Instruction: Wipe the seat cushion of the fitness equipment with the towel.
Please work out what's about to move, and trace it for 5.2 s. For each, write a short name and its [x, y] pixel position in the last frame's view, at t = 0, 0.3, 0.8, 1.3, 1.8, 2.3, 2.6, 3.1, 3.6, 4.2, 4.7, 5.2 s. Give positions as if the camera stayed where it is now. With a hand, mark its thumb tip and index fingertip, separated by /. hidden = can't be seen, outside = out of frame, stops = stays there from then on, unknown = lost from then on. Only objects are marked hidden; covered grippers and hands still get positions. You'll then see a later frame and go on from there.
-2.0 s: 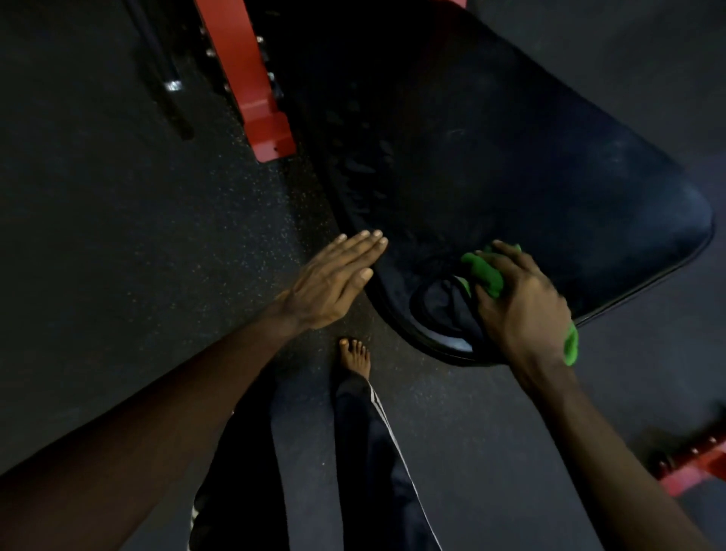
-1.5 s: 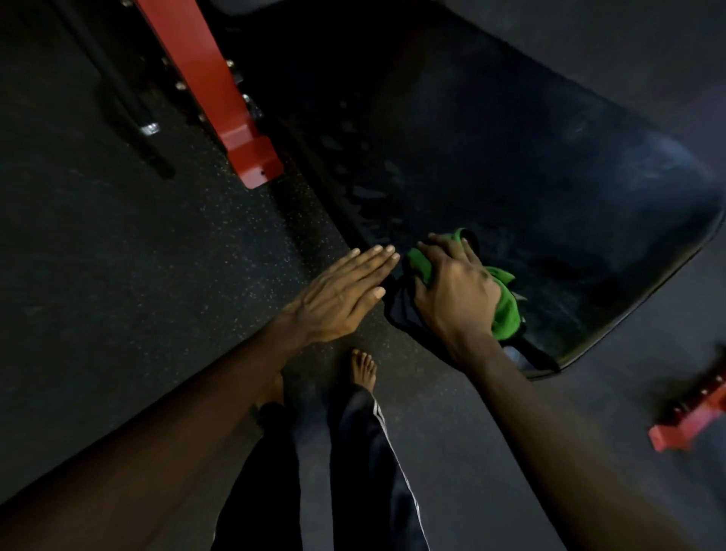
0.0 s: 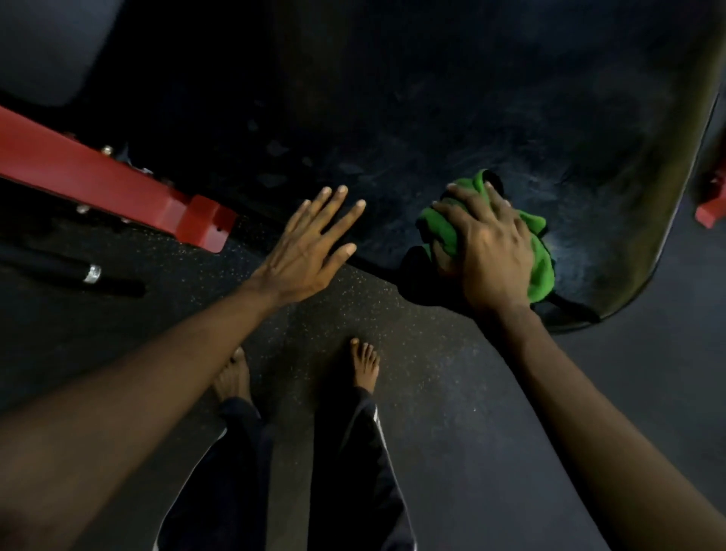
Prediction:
green and black towel: [482, 244] [533, 269] [534, 271] [530, 280] [470, 279] [462, 289] [545, 322] [446, 289] [495, 292] [434, 284] [404, 272] [411, 267]
left hand: [347, 245]/[354, 203] [348, 242]/[354, 202] [346, 240]/[351, 200] [355, 233]/[360, 200] [375, 270]/[389, 213] [375, 271]/[390, 214] [373, 272]/[385, 213] [362, 268]/[370, 207] [361, 269]/[366, 205] [356, 270]/[358, 197] [336, 260]/[336, 186] [329, 234]/[337, 186]
right hand: [446, 242]/[455, 210] [492, 246]/[504, 223] [489, 239]/[503, 216] [482, 229]/[503, 212] [419, 242]/[447, 229] [418, 256]/[441, 249] [511, 266]/[537, 270] [388, 282]/[439, 247] [468, 274]/[502, 252] [402, 279]/[432, 249] [348, 256]/[379, 236] [352, 236]/[390, 225]

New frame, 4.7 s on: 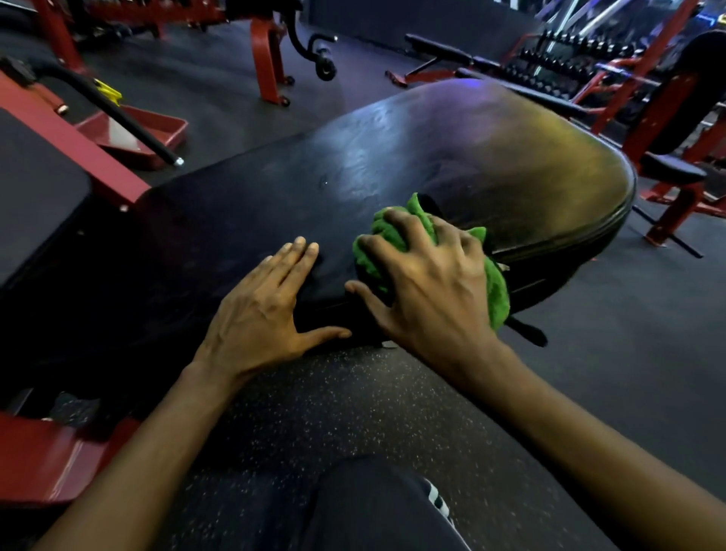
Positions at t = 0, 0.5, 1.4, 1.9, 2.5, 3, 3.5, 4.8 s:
green and black towel: [429, 264] [433, 249] [483, 241] [486, 244] [484, 228] [434, 255] [359, 257] [365, 209]
left hand: [343, 327]/[307, 244] [322, 289]/[308, 243] [327, 281]/[319, 244] [393, 274]/[382, 232] [314, 277]/[298, 244] [262, 288]/[253, 255] [231, 293]/[229, 263] [196, 305]/[193, 274]
right hand: [357, 285]/[378, 249] [351, 253]/[383, 233] [426, 249]/[437, 211] [431, 242]/[444, 213] [393, 221]/[429, 196] [368, 257]/[388, 228] [311, 261]/[317, 222] [315, 223]/[329, 193]

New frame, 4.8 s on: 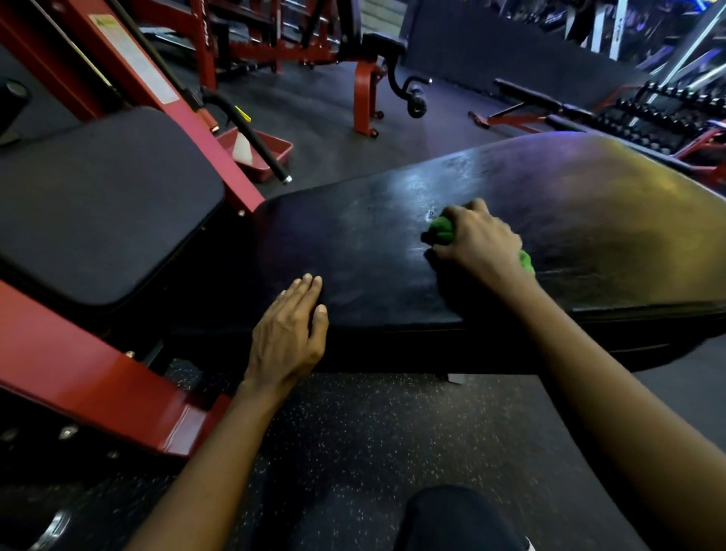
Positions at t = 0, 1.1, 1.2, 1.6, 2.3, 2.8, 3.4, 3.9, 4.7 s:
green and black towel: [479, 247] [461, 199] [451, 210] [422, 273] [372, 264] [318, 251] [307, 243] [372, 297] [454, 314]
left hand: [319, 308]/[314, 280] [352, 290]/[345, 259] [351, 290]/[344, 259] [321, 301]/[314, 271] [258, 312]/[247, 288] [253, 312]/[245, 291] [252, 311]/[245, 290] [260, 308]/[249, 287] [264, 311]/[262, 287]
right hand: [431, 252]/[445, 227] [419, 216]/[434, 194] [414, 218]/[430, 197] [384, 286]/[395, 259] [335, 273]/[343, 247] [290, 258]/[292, 237] [275, 250]/[279, 230] [330, 307]/[339, 273] [389, 346]/[386, 302]

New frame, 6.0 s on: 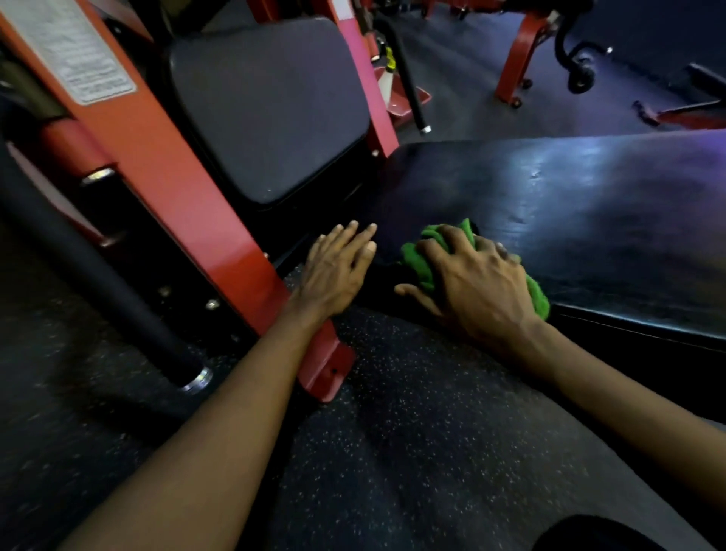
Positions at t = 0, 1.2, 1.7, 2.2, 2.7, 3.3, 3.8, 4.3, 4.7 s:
green and black towel: [472, 273] [411, 250] [363, 235] [337, 235] [338, 242] [410, 252] [355, 210] [385, 243] [367, 219]
left hand: [371, 246]/[370, 225] [327, 199]/[331, 177] [271, 177]/[280, 149] [284, 189]/[295, 155] stops
right hand: [401, 283]/[432, 247] [353, 265]/[369, 233] [305, 253]/[320, 228] [293, 247]/[292, 233] [299, 257]/[299, 243] [345, 260]/[356, 240] [313, 218]/[326, 201] [333, 254]/[346, 229] [308, 236]/[343, 214]

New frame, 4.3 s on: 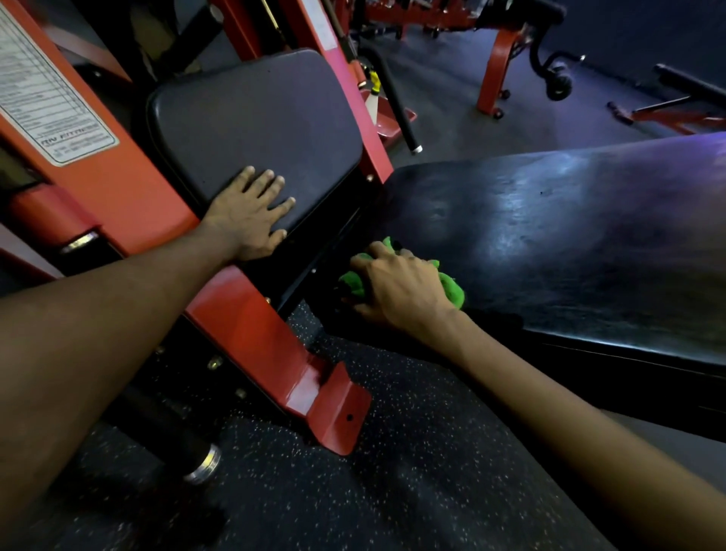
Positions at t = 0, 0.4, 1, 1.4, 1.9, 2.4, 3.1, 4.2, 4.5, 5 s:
green and black towel: [397, 282] [374, 256] [397, 251] [376, 242] [367, 224] [427, 200] [453, 188] [554, 160] [474, 215] [517, 210]
left hand: [286, 227]/[293, 189] [286, 227]/[293, 188] [290, 223]/[291, 186] [296, 219]/[297, 189] [300, 209]/[310, 177] [300, 207]/[311, 174] [301, 208]/[312, 173] [297, 211]/[299, 182] [286, 218]/[299, 185] [296, 213]/[310, 177]
right hand: [342, 299]/[353, 269] [313, 281]/[347, 252] [350, 265]/[366, 239] [326, 259]/[346, 239] [323, 237]/[342, 221] [380, 211]/[401, 196] [419, 188]/[439, 178] [517, 166]/[534, 155] [436, 228]/[442, 204] [466, 222]/[483, 203]

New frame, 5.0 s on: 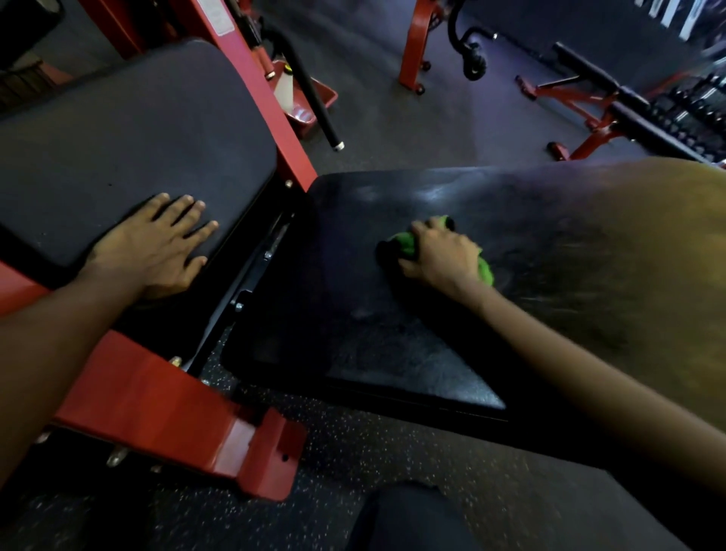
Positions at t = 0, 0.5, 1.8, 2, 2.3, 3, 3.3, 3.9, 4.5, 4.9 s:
green and black towel: [437, 253] [444, 288] [573, 280] [544, 299] [495, 327] [602, 309] [579, 335] [652, 345] [638, 307] outside
left hand: [201, 257]/[215, 212] [207, 254]/[218, 211] [346, 319]/[341, 277] [387, 331]/[382, 286] [388, 330]/[380, 283] [456, 332]/[450, 284] [459, 334]/[452, 285] [499, 332]/[491, 281] [518, 326]/[504, 278] [519, 329]/[505, 279]
right hand: [389, 265]/[405, 242] [400, 288]/[421, 263] [526, 288]/[548, 259] [479, 298]/[502, 274] [455, 347]/[464, 296] [564, 313]/[582, 276] [505, 325]/[540, 296] [573, 330]/[607, 301] [582, 309]/[604, 277] outside

